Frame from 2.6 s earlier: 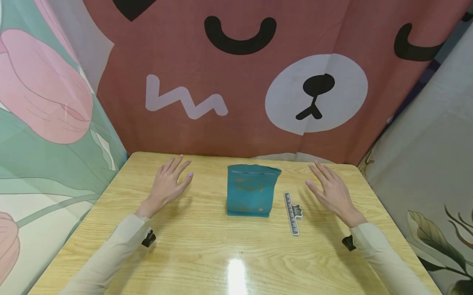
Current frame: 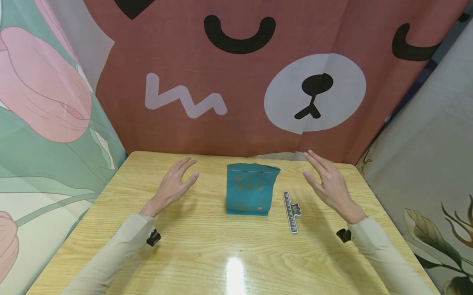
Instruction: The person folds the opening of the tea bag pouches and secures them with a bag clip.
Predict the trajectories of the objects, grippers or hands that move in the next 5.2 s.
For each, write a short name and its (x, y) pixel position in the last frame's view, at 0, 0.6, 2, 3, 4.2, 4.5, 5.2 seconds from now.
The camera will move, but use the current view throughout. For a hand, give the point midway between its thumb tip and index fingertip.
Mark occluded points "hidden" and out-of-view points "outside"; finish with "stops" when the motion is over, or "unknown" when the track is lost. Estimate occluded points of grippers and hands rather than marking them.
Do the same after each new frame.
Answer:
left hand: (199, 168) (201, 165) (208, 165) (218, 166) (236, 163) (242, 163) (253, 163)
right hand: (307, 164) (307, 162) (291, 165) (282, 167) (278, 171) stops

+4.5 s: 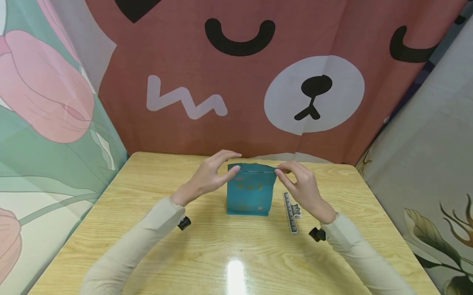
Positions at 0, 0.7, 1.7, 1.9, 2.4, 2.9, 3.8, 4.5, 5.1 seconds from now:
left hand: (243, 163) (253, 163) (262, 165) stops

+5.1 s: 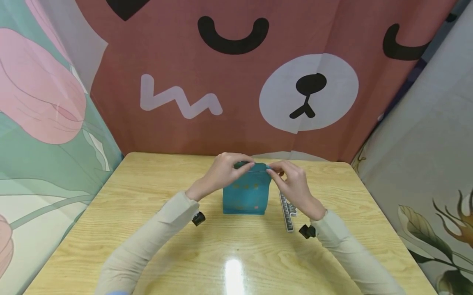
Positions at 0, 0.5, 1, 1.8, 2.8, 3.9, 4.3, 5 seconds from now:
left hand: (257, 165) (257, 165) (265, 166) (269, 167) (268, 167) (266, 169) stops

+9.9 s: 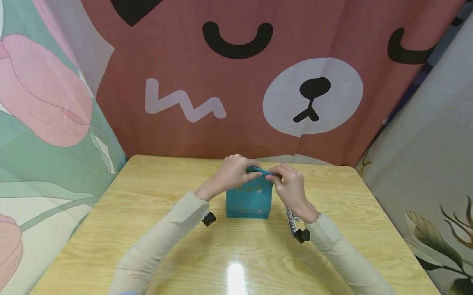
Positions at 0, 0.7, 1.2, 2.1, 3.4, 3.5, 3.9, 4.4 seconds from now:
right hand: (269, 175) (267, 176) (267, 177) (272, 179) (283, 192) (285, 193) (291, 198) (295, 204)

